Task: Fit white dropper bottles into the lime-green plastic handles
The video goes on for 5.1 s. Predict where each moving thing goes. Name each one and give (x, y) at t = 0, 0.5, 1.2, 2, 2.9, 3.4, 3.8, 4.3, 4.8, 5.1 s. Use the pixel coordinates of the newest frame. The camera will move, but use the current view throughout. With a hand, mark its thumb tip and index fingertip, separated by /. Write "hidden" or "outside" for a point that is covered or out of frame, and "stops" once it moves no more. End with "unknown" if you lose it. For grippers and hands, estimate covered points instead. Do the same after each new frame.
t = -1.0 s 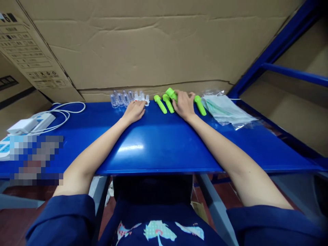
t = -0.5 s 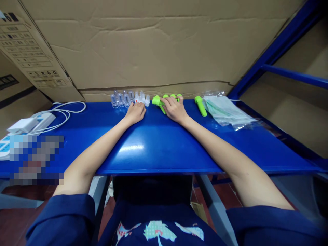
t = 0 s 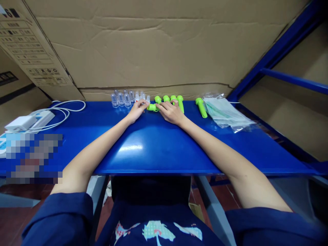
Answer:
lime-green plastic handle: (159, 109) (159, 112) (161, 122) stops
yellow ring: (148, 106) (148, 104) (152, 107) (152, 107) (155, 107) stops
left hand: (149, 103)/(148, 106) (153, 107)/(147, 104) (154, 113)/(151, 109) (152, 109)/(151, 107) (156, 108)/(151, 110) (153, 107)/(157, 103) (153, 108)/(158, 104) (153, 108)/(156, 105) (152, 109)/(153, 107) (152, 108)/(153, 107)
right hand: (160, 109)/(154, 105) (156, 112)/(153, 106) (150, 113)/(149, 104) (151, 110)/(151, 106) (152, 109)/(158, 108) (153, 107)/(157, 104) (153, 107)/(156, 106) (153, 107)/(158, 105) (152, 110)/(156, 107) (151, 109)/(158, 107)

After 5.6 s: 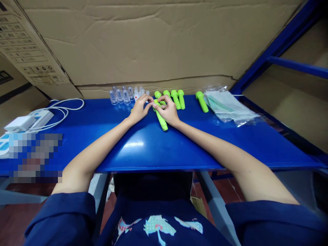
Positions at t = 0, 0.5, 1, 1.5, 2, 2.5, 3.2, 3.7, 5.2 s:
yellow ring: (155, 101) (155, 100) (155, 101) (155, 100) (154, 102) (154, 102) (157, 94) stops
left hand: (153, 103)/(153, 103) (152, 104)/(153, 100) (151, 103)/(153, 101) (152, 103)/(153, 101) (151, 104)/(150, 104) (149, 104)/(150, 105) (156, 93)/(152, 96) (154, 96)/(153, 100) (156, 95)/(160, 95)
right hand: (152, 104)/(157, 102) (153, 104)/(157, 100) (153, 104)/(156, 100) (153, 104)/(157, 103) (153, 106)/(155, 105) (153, 105)/(156, 103) (156, 104)/(157, 100) (156, 104)/(156, 100) (157, 103)/(158, 93)

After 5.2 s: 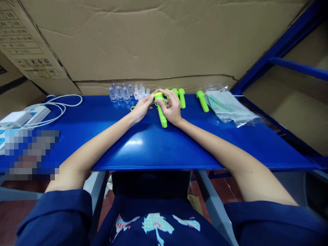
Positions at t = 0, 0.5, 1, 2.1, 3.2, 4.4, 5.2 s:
left hand: (156, 93)/(160, 93) (156, 92)/(159, 99) (156, 94)/(156, 100) (155, 94)/(158, 97) (156, 96)/(158, 98) (159, 99)/(154, 98) (158, 101)/(155, 100)
right hand: (158, 101)/(158, 90) (158, 100)/(160, 94) (160, 99)/(157, 93) (158, 99)/(159, 100) (158, 98)/(159, 97) (160, 99)/(158, 96) (159, 100)/(158, 94)

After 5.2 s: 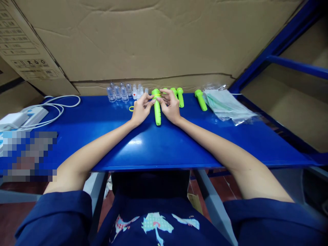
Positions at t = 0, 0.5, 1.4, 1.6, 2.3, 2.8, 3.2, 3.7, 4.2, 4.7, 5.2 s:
lime-green plastic handle: (157, 108) (157, 108) (160, 114) stops
yellow ring: (156, 94) (155, 93) (147, 106) stops
left hand: (157, 100)/(153, 100) (154, 94)/(152, 88) (149, 103)/(145, 101) (151, 113)/(153, 106) (146, 113)/(147, 106) (145, 114)/(148, 106) (146, 112)/(150, 107) (147, 113)/(146, 108) (148, 112)/(151, 106) (152, 112)/(148, 108) (149, 112)/(150, 106)
right hand: (157, 100)/(156, 93) (157, 98)/(158, 94) (148, 112)/(150, 104) (148, 116)/(149, 106) (147, 117)/(147, 108) (149, 117)/(147, 109) stops

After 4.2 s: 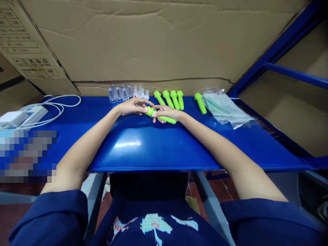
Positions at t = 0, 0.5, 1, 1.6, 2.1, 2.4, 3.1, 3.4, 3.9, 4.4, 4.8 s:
left hand: (149, 113)/(151, 108) (152, 113)/(149, 110) (149, 113)/(151, 108) (155, 115)/(149, 109) (149, 116)/(150, 108) (149, 117)/(149, 109) (152, 114)/(154, 106) (153, 111)/(155, 106) (149, 113)/(151, 105) (150, 114)/(151, 106) (151, 110)/(152, 105)

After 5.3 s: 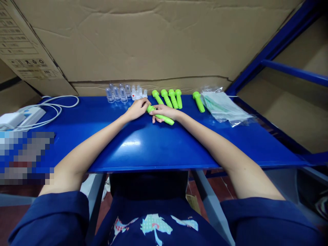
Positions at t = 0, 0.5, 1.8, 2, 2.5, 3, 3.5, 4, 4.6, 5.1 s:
yellow ring: (147, 107) (146, 108) (146, 108) (145, 109) (147, 107) (145, 106) (138, 104) (142, 107) (146, 104) (148, 104)
left hand: (147, 103)/(151, 105) (154, 104)/(149, 104) (145, 116)/(148, 107) (145, 116)/(149, 107) (149, 112)/(144, 107) (150, 109)/(145, 109) (144, 105)/(140, 106) (145, 107)/(143, 105) (145, 106)/(148, 104) (150, 108)/(147, 106)
right hand: (147, 114)/(150, 112) (148, 117)/(148, 114) (149, 119)/(148, 116) (149, 119)/(148, 115) (149, 116)/(147, 115) (149, 115)/(147, 115) (149, 115)/(147, 115) (149, 115)/(147, 114) (149, 112)/(146, 101) (149, 112)/(147, 104)

